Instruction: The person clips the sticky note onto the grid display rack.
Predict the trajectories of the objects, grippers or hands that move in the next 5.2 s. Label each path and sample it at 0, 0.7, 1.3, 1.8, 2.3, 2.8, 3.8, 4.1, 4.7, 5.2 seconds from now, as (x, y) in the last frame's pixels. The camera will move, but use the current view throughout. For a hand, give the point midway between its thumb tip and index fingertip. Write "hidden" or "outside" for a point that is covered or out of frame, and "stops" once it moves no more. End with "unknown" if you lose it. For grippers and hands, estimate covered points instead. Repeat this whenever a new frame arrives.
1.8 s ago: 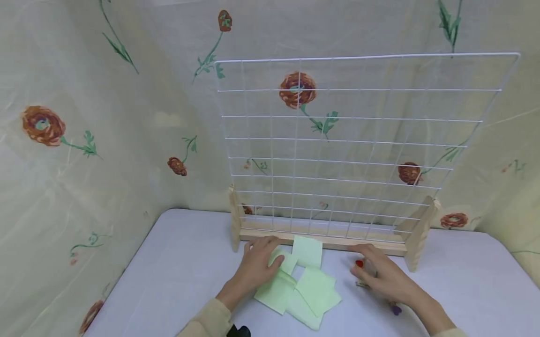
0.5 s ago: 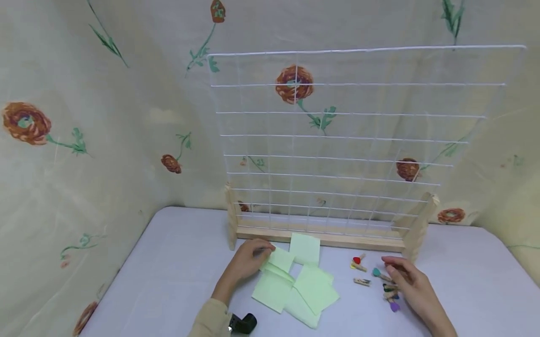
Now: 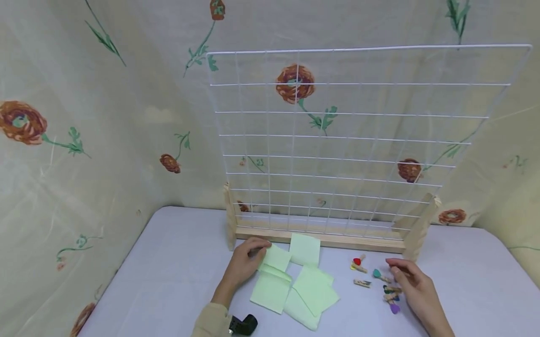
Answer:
light green sticky note: (278, 258) (274, 254) (276, 243) (277, 239) (272, 220) (269, 212) (268, 193) (269, 183) (257, 178) (254, 169)
wooden clothespin with teal heart: (381, 276) (378, 275) (378, 274) (382, 271) (383, 269) (383, 271) (388, 265) (388, 266) (392, 264) (380, 250)
left hand: (280, 242) (277, 238) (277, 232) (277, 225) (274, 213) (271, 208) (269, 197) (268, 193) (260, 180) (257, 175)
right hand: (392, 256) (377, 260) (379, 263) (383, 259) (381, 259) (381, 262) (386, 256) (386, 256) (391, 255) (380, 241)

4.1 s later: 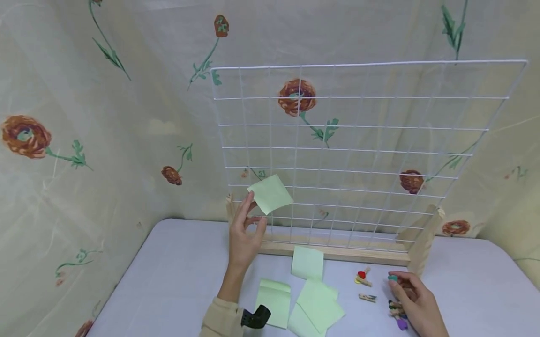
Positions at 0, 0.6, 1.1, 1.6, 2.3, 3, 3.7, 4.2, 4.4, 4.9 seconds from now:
light green sticky note: (271, 194) (259, 188) (257, 179) (253, 174) (257, 169) (258, 167) stops
wooden clothespin with teal heart: (393, 278) (397, 276) (385, 262) (357, 216) (311, 169) (293, 154) (277, 150) (273, 149) (272, 148) (269, 146)
left hand: (271, 204) (262, 191) (259, 186) (260, 184) (265, 184) (267, 184) (268, 185) stops
right hand: (391, 267) (395, 267) (384, 252) (359, 213) (319, 169) (301, 154) (286, 152) (282, 150) (281, 150) (277, 148)

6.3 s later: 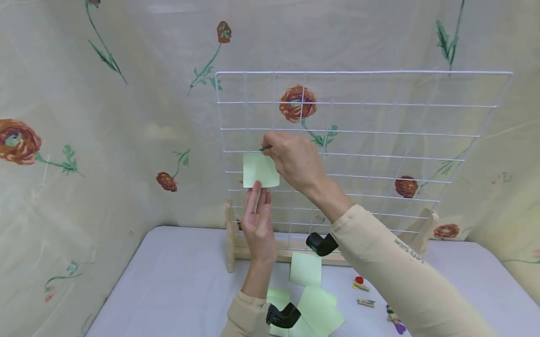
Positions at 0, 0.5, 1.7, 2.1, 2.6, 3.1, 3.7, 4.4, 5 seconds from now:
left hand: (274, 191) (275, 192) (277, 193) (278, 193) (284, 197) (290, 200) (302, 204) (324, 221) (332, 233)
right hand: (274, 153) (272, 153) (268, 148) (282, 155) (305, 168) (316, 177) (327, 185) (337, 197) (339, 225)

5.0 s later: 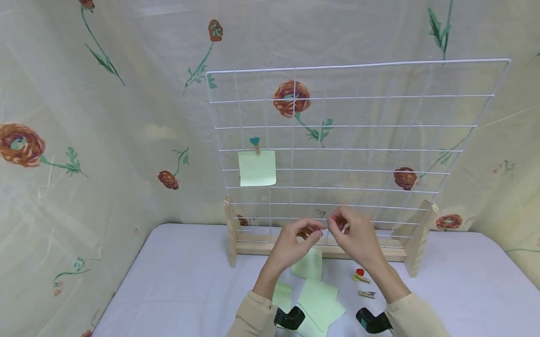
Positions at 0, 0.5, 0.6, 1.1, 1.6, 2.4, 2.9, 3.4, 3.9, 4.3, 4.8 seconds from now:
light green sticky note: (321, 303) (321, 303) (321, 303) (321, 303) (321, 303) (324, 306) (323, 303) (326, 300) (329, 304) (331, 302) (331, 295)
left hand: (330, 227) (328, 236) (328, 239) (329, 256) (329, 273) (329, 287) (331, 283) (328, 277) (328, 277) (327, 275) (325, 270)
right hand: (336, 218) (344, 235) (347, 239) (365, 253) (383, 262) (400, 277) stops

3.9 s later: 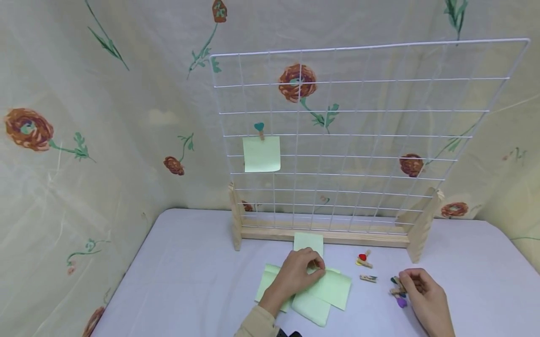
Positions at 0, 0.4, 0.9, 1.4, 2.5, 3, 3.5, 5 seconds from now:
light green sticky note: (332, 288) (333, 287) (333, 280) (333, 269) (323, 253) (318, 243) (317, 233) (323, 208)
wooden clothespin with blue heart: (397, 292) (397, 292) (397, 292) (397, 292) (397, 292) hidden hidden (408, 297)
left hand: (331, 263) (330, 261) (328, 256) (325, 249) (320, 233) (315, 224) (313, 216) (316, 194)
right hand: (402, 265) (401, 264) (401, 265) (402, 265) (397, 270) (391, 271) (392, 271) (390, 280)

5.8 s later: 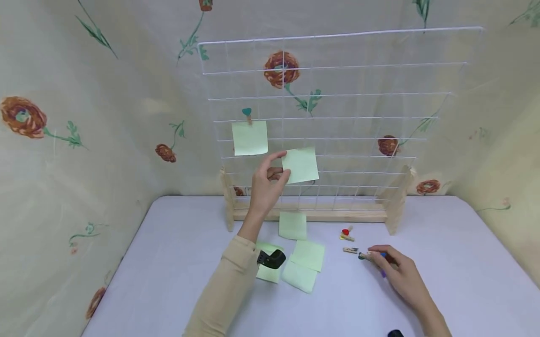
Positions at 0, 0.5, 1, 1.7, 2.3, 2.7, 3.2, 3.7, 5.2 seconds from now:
light green sticky note: (300, 166) (300, 160) (305, 155) (306, 148) (305, 142) (306, 141) (308, 139) stops
wooden clothespin with blue heart: (379, 255) (361, 239) (359, 221) (351, 202) (350, 185) (349, 179) (347, 164) (345, 154) (333, 125)
left hand: (297, 162) (297, 158) (301, 155) (302, 150) (301, 144) stops
right hand: (374, 246) (358, 232) (359, 218) (354, 200) (352, 184) (351, 179) (351, 165) (350, 156) (339, 127)

